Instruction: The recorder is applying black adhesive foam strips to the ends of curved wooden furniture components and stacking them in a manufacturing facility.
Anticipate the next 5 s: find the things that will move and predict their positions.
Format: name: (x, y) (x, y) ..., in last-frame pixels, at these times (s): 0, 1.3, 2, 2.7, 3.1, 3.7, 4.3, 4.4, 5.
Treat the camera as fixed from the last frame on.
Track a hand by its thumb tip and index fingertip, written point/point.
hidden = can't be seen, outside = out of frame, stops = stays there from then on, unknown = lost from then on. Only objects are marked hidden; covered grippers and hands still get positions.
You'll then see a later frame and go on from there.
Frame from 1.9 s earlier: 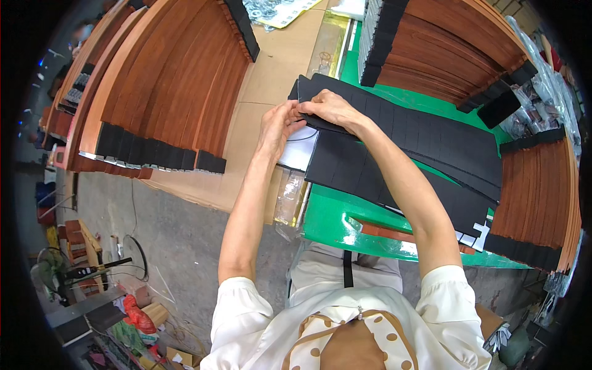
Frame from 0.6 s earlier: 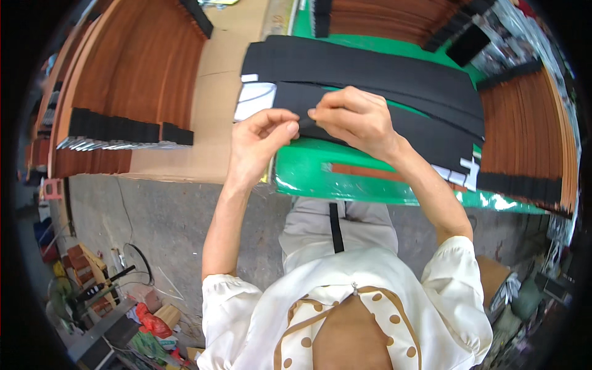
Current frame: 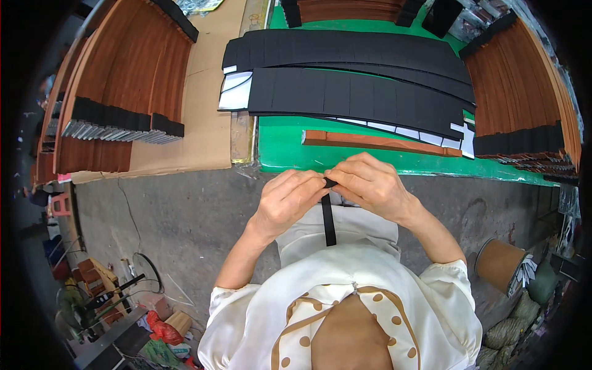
curved wooden board: (384, 142) (398, 148) (399, 150) (401, 152) (402, 152) (403, 152) (399, 150) (397, 149) (393, 147)
small black foam strip: (330, 183) (314, 134) stops
left hand: (325, 192)/(321, 181) (312, 147)/(309, 133) (312, 148)/(309, 133) (312, 150)/(311, 134) (315, 152)/(309, 135) (313, 150)/(308, 135) (311, 148)/(311, 132) (311, 147)/(310, 132) (310, 139)/(309, 127)
right hand: (339, 190)/(331, 174) (329, 146)/(325, 132) (328, 146)/(323, 135) (329, 147)/(323, 135) (329, 146)/(325, 135) (328, 146)/(323, 136) (330, 151)/(330, 131) (330, 150)/(331, 132) (327, 143)/(328, 130)

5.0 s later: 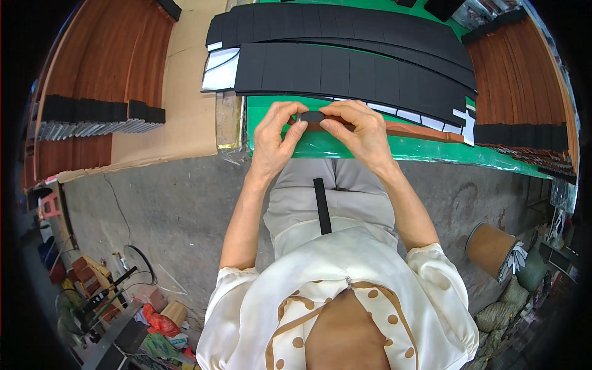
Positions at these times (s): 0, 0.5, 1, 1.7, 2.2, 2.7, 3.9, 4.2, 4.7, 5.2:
curved wooden board: (390, 129) (391, 122) (392, 123) (387, 130) (377, 130) stops
small black foam strip: (313, 117) (312, 99) (312, 100) (312, 125) hidden hidden (307, 120) stops
small black foam strip: hidden hidden hidden hidden hidden hidden (452, 108) (450, 90) (454, 147) (432, 204)
left hand: (305, 122)/(303, 108) (305, 109)/(304, 92) (305, 105)/(304, 94) (297, 129)/(304, 117) (294, 127)/(298, 114) (343, 116)/(364, 99) (453, 108)/(450, 100) (446, 82)/(448, 85) (446, 138)/(459, 138) (421, 197)/(434, 192)
right hand: (324, 125)/(325, 112) (323, 108)/(322, 94) (323, 106)/(322, 96) (329, 134)/(318, 124) (323, 135)/(315, 121) (470, 126)/(468, 122) (450, 118)/(449, 110) (450, 117)/(449, 111) (458, 159)/(450, 146) (435, 208)/(432, 196)

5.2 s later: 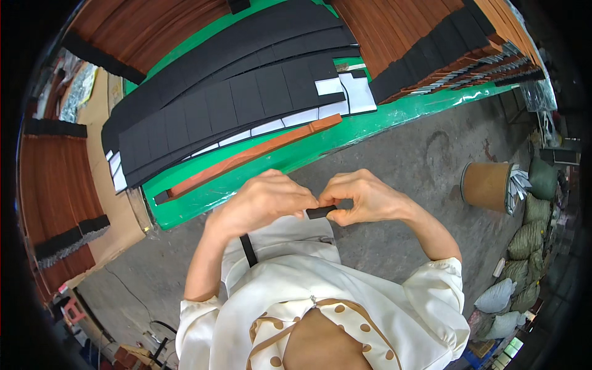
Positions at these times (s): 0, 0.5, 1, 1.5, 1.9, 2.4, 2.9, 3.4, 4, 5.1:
small black foam strip: (320, 212) (326, 124) (323, 125) (322, 125) (322, 124) (327, 122) (327, 122) (326, 122) (325, 121) (320, 125)
left hand: (296, 213)/(308, 201) (314, 137)/(309, 124) (313, 136)/(309, 127) (314, 135)/(310, 121) stops
right hand: (334, 212)/(325, 199) (341, 129)/(334, 116) (338, 130)/(329, 119) (337, 128)/(327, 117) (336, 128)/(328, 118) (343, 125)/(337, 110) (344, 125)/(338, 113) (343, 123)/(337, 113) (343, 122)/(336, 111) (325, 121)/(337, 104)

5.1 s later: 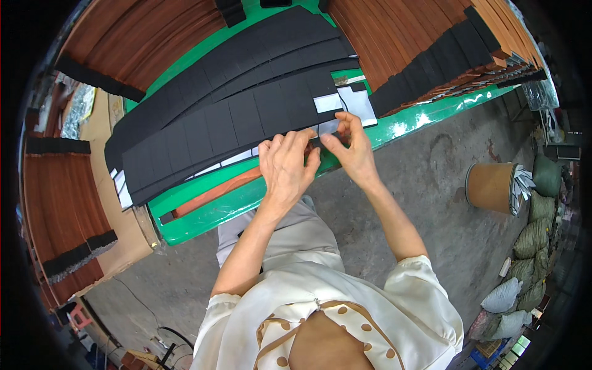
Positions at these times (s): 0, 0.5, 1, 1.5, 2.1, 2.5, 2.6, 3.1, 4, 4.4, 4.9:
curved wooden board: (248, 177) (247, 179) (248, 178) (217, 191) stops
curved wooden board: hidden hidden hidden hidden (34, 236) hidden (74, 325) (173, 186) (216, 193) stops
left hand: (314, 150)/(311, 141) (322, 157)/(326, 145) (177, 220)/(171, 217) (103, 282)/(97, 282) (52, 283)/(47, 284) (73, 329)/(69, 329) (97, 330)/(89, 315) (204, 240)/(194, 222) (132, 188)/(124, 180) (137, 179)/(132, 170) (129, 185)/(124, 176)
right hand: (324, 138)/(336, 119) (348, 124)/(345, 116) (349, 130)/(347, 126) (369, 126)/(368, 116) (290, 147)/(280, 147) (234, 179)/(220, 183) (194, 208)/(180, 207) (227, 193)/(215, 173) (147, 160)/(142, 157) (124, 160)/(121, 157) (116, 158)/(118, 155)

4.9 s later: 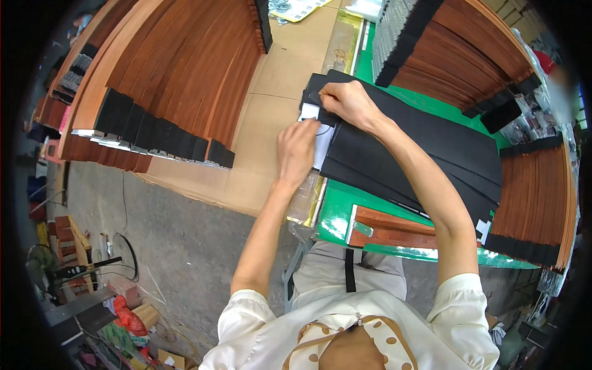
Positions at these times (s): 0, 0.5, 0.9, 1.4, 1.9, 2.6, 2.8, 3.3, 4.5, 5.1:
curved wooden board: (412, 233) (412, 233) (412, 233) (433, 243) (431, 239) (430, 238) (429, 237) (431, 237) (413, 230) (413, 230)
small black foam strip: (319, 100) (374, 251) (381, 282) (392, 238) (381, 232) (379, 235) (380, 233) (383, 234) stops
black pre-cut foam sheet: (412, 176) (412, 176) (412, 176) (412, 176) (412, 176) (412, 176) (412, 176) (412, 176) (417, 166) (420, 149)
left hand: (310, 136)/(315, 124) (354, 250)/(352, 240) (361, 274)/(361, 267) (364, 237)/(362, 213) (367, 231)/(366, 216) (370, 230)/(370, 217) (369, 228)/(371, 212) (368, 231)/(368, 215) (328, 156)/(323, 146) (342, 155)/(333, 140)
right hand: (327, 102)/(327, 100) (380, 247)/(382, 240) (381, 281)/(383, 273) (387, 234)/(391, 225) (382, 232)/(384, 222) (379, 233)/(382, 224) (380, 234)/(383, 219) (382, 235)/(386, 219) (359, 171)/(361, 148) (375, 163)/(371, 148)

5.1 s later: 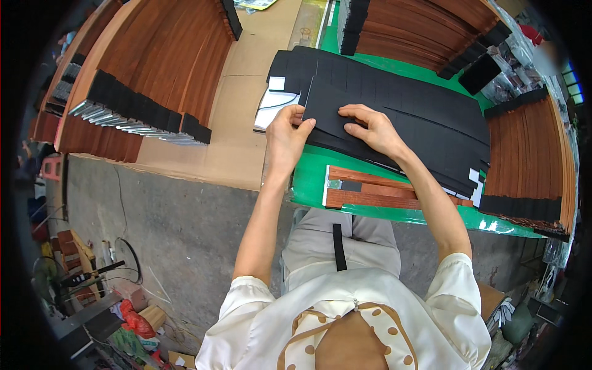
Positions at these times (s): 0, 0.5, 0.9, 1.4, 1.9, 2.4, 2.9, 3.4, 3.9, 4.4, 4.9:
small black foam strip: hidden (327, 117) (330, 122) (388, 194) (431, 235) (468, 214) (450, 207) stops
black pre-cut foam sheet: (396, 113) (401, 114) (398, 111) (394, 130) stops
left hand: (311, 122)/(301, 109) (321, 123)/(318, 111) (308, 127)/(303, 113) (371, 193)/(372, 178) (421, 239)/(433, 228) (404, 201)/(418, 189) (439, 209)/(443, 199) stops
right hand: (345, 126)/(340, 113) (327, 112)/(338, 123) (339, 120)/(339, 124) (409, 189)/(411, 185) (431, 241)/(439, 230) (466, 220)/(471, 210) (454, 213)/(457, 204) stops

